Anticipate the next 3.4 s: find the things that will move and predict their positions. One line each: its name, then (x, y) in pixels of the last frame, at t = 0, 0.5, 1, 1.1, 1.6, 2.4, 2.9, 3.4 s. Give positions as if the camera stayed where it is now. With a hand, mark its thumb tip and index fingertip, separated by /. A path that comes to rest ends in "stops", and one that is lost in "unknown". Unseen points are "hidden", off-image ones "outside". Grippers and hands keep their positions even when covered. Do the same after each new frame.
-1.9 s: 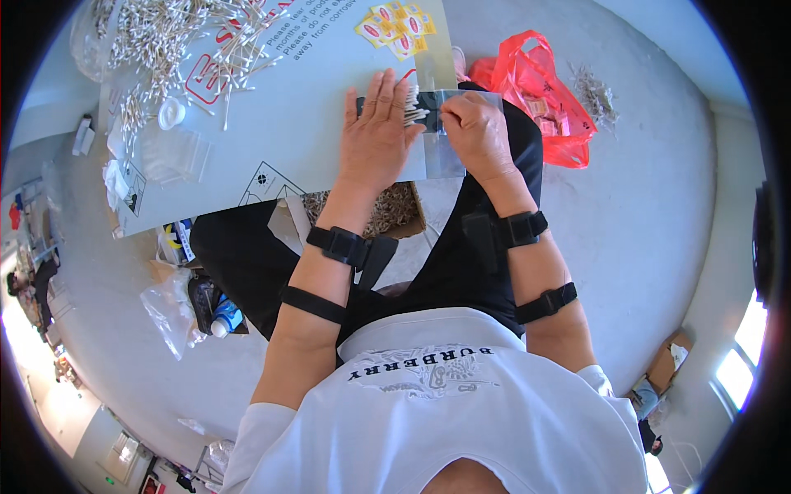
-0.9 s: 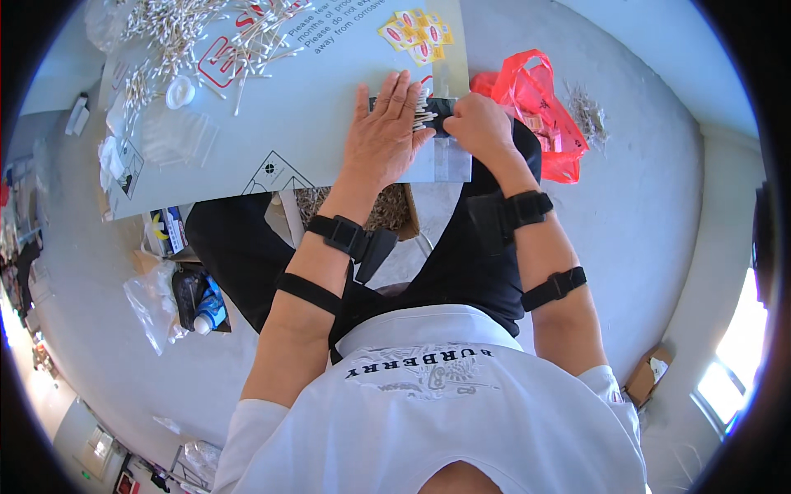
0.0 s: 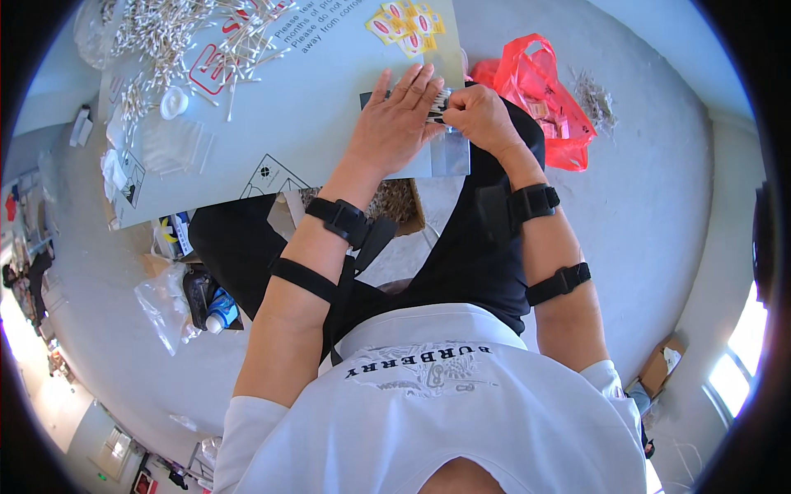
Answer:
small clear plastic bag: (456, 105) (455, 108) (453, 107) (453, 108) (452, 107) (455, 107) (478, 102) (488, 106)
left hand: (443, 128)/(439, 82) (430, 132)/(432, 96) (430, 124)/(429, 116) (429, 124)/(429, 116) (417, 116)/(417, 111) (423, 123)/(425, 119) (425, 130)/(423, 122) (424, 130)/(423, 121)

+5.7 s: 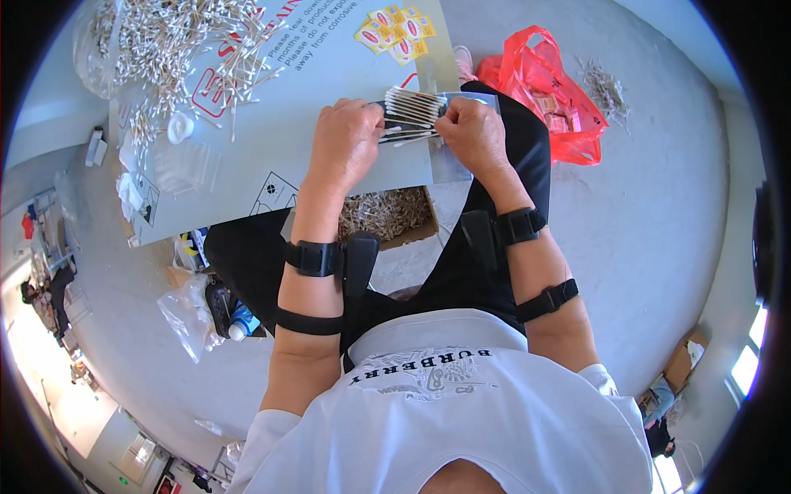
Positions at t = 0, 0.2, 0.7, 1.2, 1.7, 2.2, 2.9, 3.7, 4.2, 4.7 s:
bundle of cotton swabs: (412, 114) (414, 114) (423, 115) (418, 105) (421, 112) (426, 112) (422, 113) (430, 115) stops
left hand: (376, 129)/(374, 129) (396, 123)/(394, 123) (426, 145)/(427, 91) (453, 141)/(434, 88) (413, 127)/(407, 76) (426, 132)/(421, 83) (423, 104)/(401, 67) stops
right hand: (442, 120)/(449, 125) (442, 120)/(449, 124) (444, 121)/(450, 124) (444, 120)/(450, 125) (445, 122)/(450, 125) (444, 120)/(453, 123) (442, 120)/(450, 125) (468, 130)/(463, 87) (451, 139)/(449, 94) (449, 142)/(444, 92)

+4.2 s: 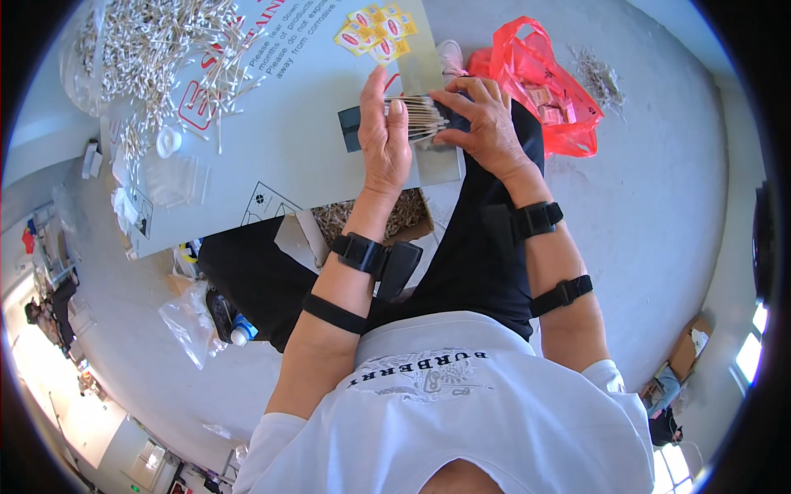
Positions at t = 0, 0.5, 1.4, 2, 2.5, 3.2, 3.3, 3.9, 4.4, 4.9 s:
left hand: (397, 100)/(384, 72) (403, 103)/(386, 74) (417, 135)/(407, 99) (412, 142)/(414, 137) (404, 144)/(413, 136) (403, 140)/(408, 126) (403, 134)/(406, 119) (404, 121)/(408, 113) (400, 124)/(409, 116) (397, 125)/(404, 118)
right hand: (441, 139)/(436, 93) (438, 141)/(431, 91) (467, 124)/(474, 111) (457, 118)/(458, 129) (452, 123)/(455, 130) (446, 130)/(448, 130) (448, 126)/(449, 128) (454, 110)/(447, 119) stops

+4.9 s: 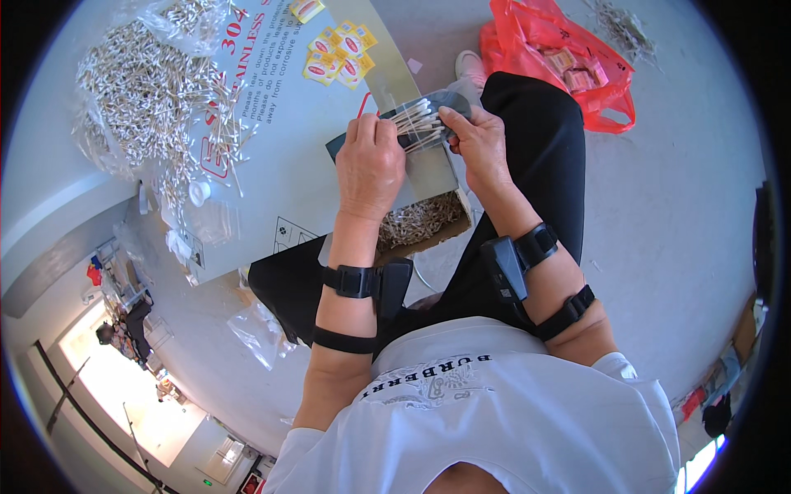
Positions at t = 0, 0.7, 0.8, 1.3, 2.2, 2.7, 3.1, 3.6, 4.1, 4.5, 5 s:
left hand: (390, 140)/(393, 133) (397, 137)/(397, 136) (396, 136)/(397, 134) (398, 137)/(400, 132) (397, 144)/(402, 134) (393, 137)/(387, 118) (449, 155)/(401, 98) (448, 155)/(403, 97) (459, 143)/(413, 88) (376, 128)/(344, 102) (436, 132)/(396, 91)

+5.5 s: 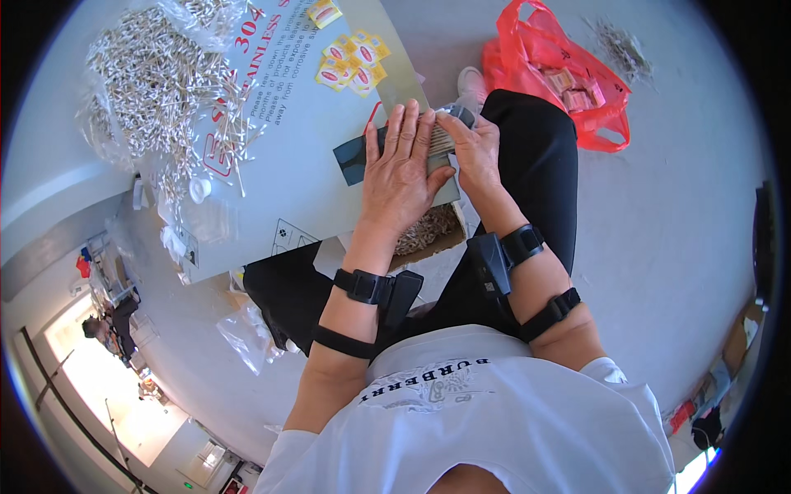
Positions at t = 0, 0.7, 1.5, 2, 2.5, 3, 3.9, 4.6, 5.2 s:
left hand: (450, 169)/(423, 111) (381, 136)/(355, 104) (396, 131)/(359, 101) (446, 158)/(396, 110) (457, 165)/(415, 107) (398, 134)/(365, 101) (452, 173)/(402, 124) (435, 161)/(393, 117) (339, 82)/(323, 84)
right hand: (440, 115)/(436, 116) (446, 102)/(439, 112) (445, 107)/(439, 117) (449, 105)/(440, 115) (460, 106)/(449, 115) (455, 102)/(444, 110) (461, 123)/(465, 140) (458, 114)/(456, 113) (472, 104)/(464, 111)

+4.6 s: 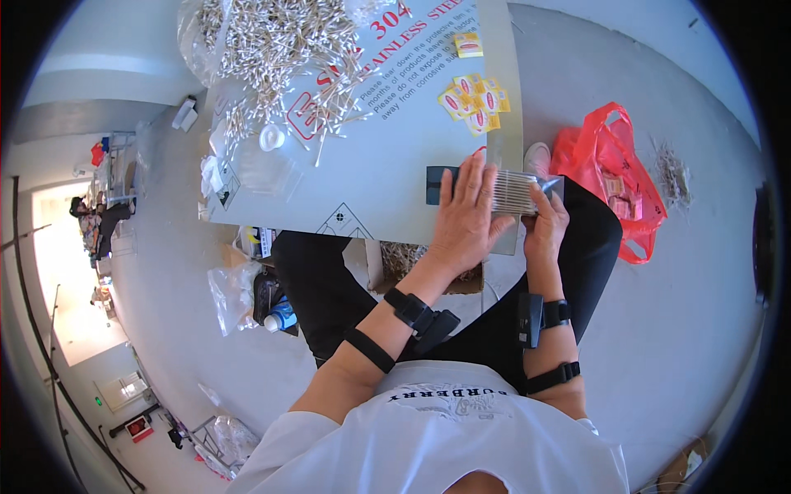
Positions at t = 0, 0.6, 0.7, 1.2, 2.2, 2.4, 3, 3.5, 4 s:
yellow paper label: (452, 103) (458, 98) (448, 95) (410, 105) (476, 179) (486, 186) (464, 157) (426, 109) (489, 187)
yellow paper label: hidden hidden (456, 78) (439, 106) stops
left hand: (505, 216)/(490, 163) (451, 108)/(437, 103) (443, 102)/(429, 101) (396, 102)/(394, 103) (463, 169)/(458, 172) (471, 178)/(467, 178) (447, 148)/(450, 146) (406, 99)/(407, 76) (472, 172)/(482, 152)

